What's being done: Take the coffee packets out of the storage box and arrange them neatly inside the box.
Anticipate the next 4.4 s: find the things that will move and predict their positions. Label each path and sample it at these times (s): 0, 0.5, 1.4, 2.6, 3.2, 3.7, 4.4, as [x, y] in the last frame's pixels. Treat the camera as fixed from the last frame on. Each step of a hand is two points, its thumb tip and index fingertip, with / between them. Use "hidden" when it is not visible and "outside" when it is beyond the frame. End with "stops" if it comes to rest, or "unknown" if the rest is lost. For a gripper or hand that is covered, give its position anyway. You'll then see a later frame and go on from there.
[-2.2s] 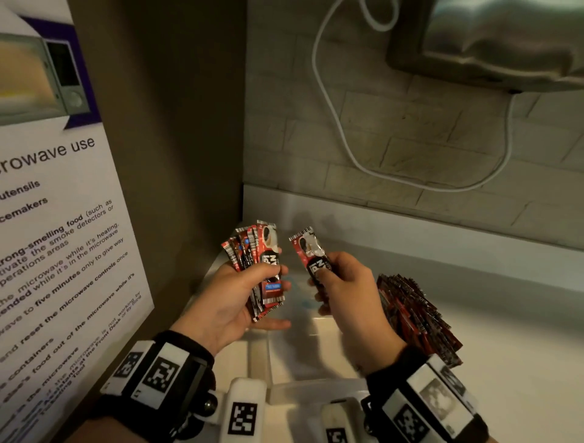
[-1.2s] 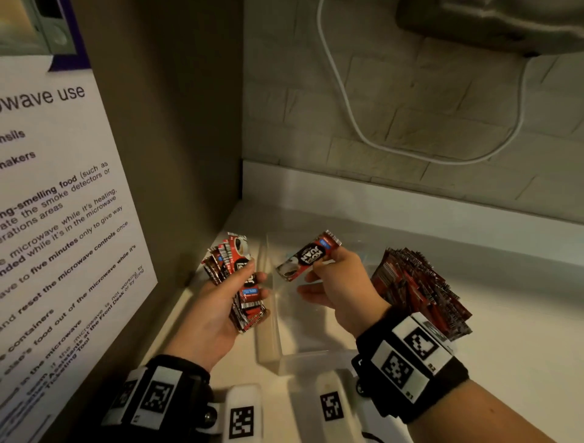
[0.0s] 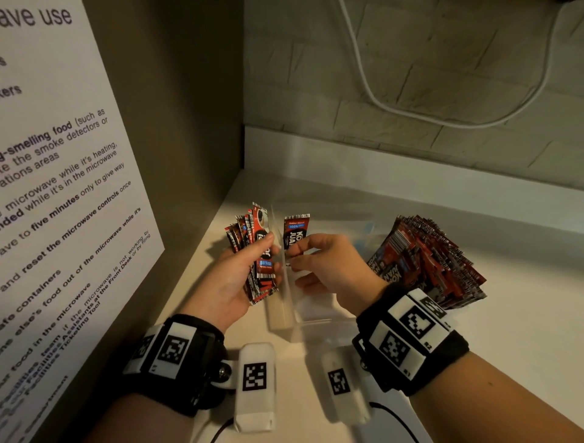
bunch of red coffee packets: [255, 253] [245, 249] [255, 253] [259, 262] [248, 244] [247, 241] [254, 251]
red coffee packet: hidden [255, 237] [301, 248] [297, 243] stops
red coffee packet: hidden hidden [261, 252] [266, 261] [273, 241] [309, 215] [326, 243]
left hand: [277, 234]/[278, 239] [261, 232]/[267, 231] [286, 251]/[282, 239] [289, 251]/[287, 244] [283, 234]/[282, 215] [266, 210]/[273, 209] [285, 239]/[280, 228]
right hand: [291, 261]/[288, 257] [300, 258]/[298, 254] [299, 260]/[298, 239] [296, 244]/[306, 251] [314, 212]/[323, 219] [336, 196]/[337, 201] [332, 244]/[330, 241]

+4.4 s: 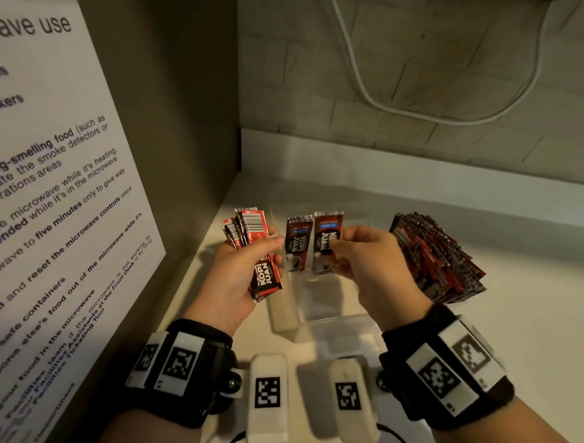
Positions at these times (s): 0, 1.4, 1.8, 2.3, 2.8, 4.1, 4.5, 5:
red coffee packet: [327, 242] [295, 246] [295, 246] [295, 246] hidden hidden hidden hidden
red coffee packet: hidden [270, 248] [290, 240] [311, 238] [303, 254] [299, 245] stops
red coffee packet: hidden hidden hidden [256, 249] [263, 256] [262, 253] [262, 251] [280, 241]
left hand: [286, 240]/[281, 229] [278, 227]/[283, 221] [274, 219]/[286, 219] [278, 226]/[275, 231] [288, 245]/[286, 237] [285, 243]/[283, 234] [274, 223]/[279, 229] [280, 228]/[285, 218]
right hand: [332, 243]/[330, 240] [313, 231]/[319, 230] [299, 243]/[298, 239] [311, 238]/[316, 215] [310, 258]/[309, 252] [289, 254]/[292, 260] [293, 259]/[300, 268] [278, 246]/[287, 242]

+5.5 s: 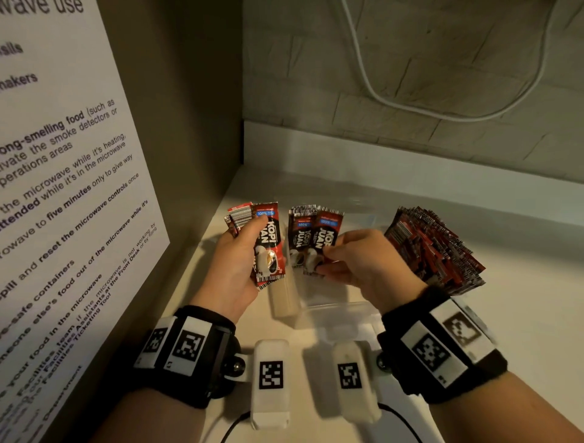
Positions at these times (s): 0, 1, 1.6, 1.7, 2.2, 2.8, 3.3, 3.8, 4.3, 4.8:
bunch of red coffee packets: [258, 243] [245, 234] [256, 250] [260, 251] [263, 255] [265, 246] [266, 231] [262, 225] [260, 247] [272, 254]
red coffee packet: [323, 241] [300, 246] [300, 246] hidden hidden hidden hidden hidden hidden hidden
red coffee packet: [267, 241] [273, 238] [323, 246] [310, 255] [303, 248] [310, 244] [309, 244] [309, 244] [309, 244] hidden
red coffee packet: hidden hidden hidden hidden hidden [266, 246] [290, 233] [305, 239] [335, 237] [307, 252]
left hand: [268, 215]/[275, 216] [276, 214]/[279, 210] [288, 236]/[280, 227] [291, 238]/[282, 231] [293, 243]/[287, 234] [284, 215]/[285, 223] [289, 202]/[298, 202] [297, 213]/[291, 208] [289, 230]/[279, 220] [302, 239]/[295, 220]
right hand: [324, 252]/[325, 250] [310, 223]/[318, 224] [327, 251]/[334, 249] [314, 259]/[322, 255] [296, 270]/[297, 262] [303, 262]/[312, 259] [283, 243]/[290, 225] [320, 229]/[305, 229] [341, 240]/[343, 239] [302, 264]/[312, 248]

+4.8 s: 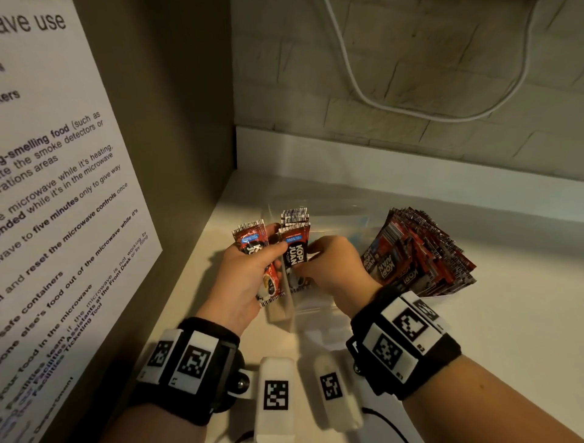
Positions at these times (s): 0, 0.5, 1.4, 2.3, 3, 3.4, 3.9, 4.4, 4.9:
bunch of red coffee packets: [259, 261] [259, 261] [253, 233] [291, 223] [295, 256] stops
red coffee packet: [296, 258] [295, 259] hidden [298, 272] hidden hidden hidden hidden hidden
left hand: [288, 245]/[281, 226] [288, 245]/[280, 224] [257, 210]/[277, 210] [256, 205]/[267, 185] [294, 265]/[282, 218] [292, 258]/[281, 215] [289, 248]/[291, 225] [290, 248]/[291, 223] [293, 252]/[281, 219]
right hand: [290, 270]/[300, 254] [295, 264]/[294, 262] [248, 258]/[267, 237] [293, 233]/[290, 227] [296, 264]/[290, 263] [290, 267]/[287, 260] [288, 262]/[290, 254] [290, 264]/[296, 252] [288, 267]/[294, 249]

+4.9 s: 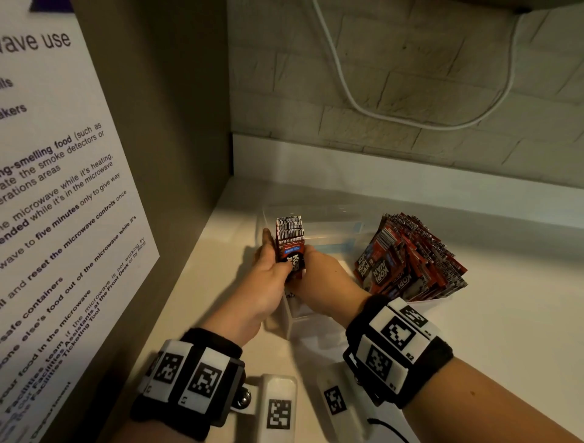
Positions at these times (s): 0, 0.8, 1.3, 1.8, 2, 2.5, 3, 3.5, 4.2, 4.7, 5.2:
bunch of red coffee packets: [293, 265] [305, 266] stops
large pile of red coffee packets: [410, 258] [410, 258] [424, 256] [412, 258] [410, 261] [404, 262] [402, 262] [404, 262] [404, 261] [414, 260] [432, 260]
bunch of red coffee packets: hidden hidden hidden hidden hidden hidden hidden hidden [370, 253] [363, 253] [358, 224]
left hand: [288, 260]/[277, 227] [290, 237]/[253, 196] [442, 303]/[377, 218] [415, 292]/[382, 244] [388, 270]/[373, 250] [396, 296]/[383, 257] [382, 277]/[379, 256] [378, 269]/[380, 260] [382, 267]/[382, 250] [373, 258]/[374, 244] [377, 217]/[383, 219]
right hand: [284, 275]/[290, 256] [315, 253]/[321, 215] [416, 206]/[420, 197] [402, 250]/[389, 216] [400, 253]/[389, 215] [393, 255]/[385, 217] [396, 255]/[384, 221] [393, 259]/[388, 238] [396, 276]/[393, 258] [389, 290]/[384, 263] [421, 226]/[434, 209]

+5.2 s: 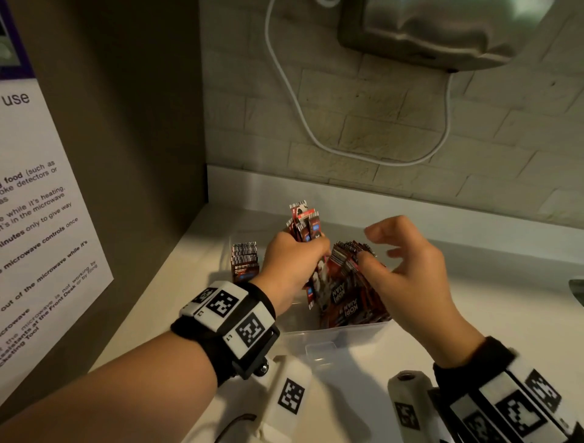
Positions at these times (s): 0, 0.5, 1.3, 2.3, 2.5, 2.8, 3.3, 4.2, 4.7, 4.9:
bunch of red coffee packets: [308, 251] [296, 229] [244, 251] [230, 241] [210, 238] [180, 259] [198, 283] [188, 275] [203, 285] [209, 287]
red coffee packet: hidden hidden hidden [265, 224] [276, 218] [254, 291] [241, 299] [240, 307] hidden hidden
red coffee packet: hidden hidden hidden [234, 246] [216, 244] [188, 263] [204, 287] [245, 269] [250, 310] [246, 313]
left hand: [326, 245]/[331, 247] [327, 234]/[331, 222] [257, 200]/[243, 200] [267, 247]/[265, 233] [248, 236]/[239, 227] [197, 232]/[201, 241] [211, 257]/[220, 266] [209, 250]/[215, 263] [234, 273]/[231, 274] [241, 298]/[237, 274]
right hand: [358, 253]/[367, 239] [291, 268]/[308, 249] [226, 283]/[259, 256] [275, 218]/[279, 224] [289, 214]/[293, 218] [267, 284]/[271, 283] [249, 301]/[261, 291] [259, 244]/[258, 245] [255, 298]/[264, 286] [244, 305]/[261, 287]

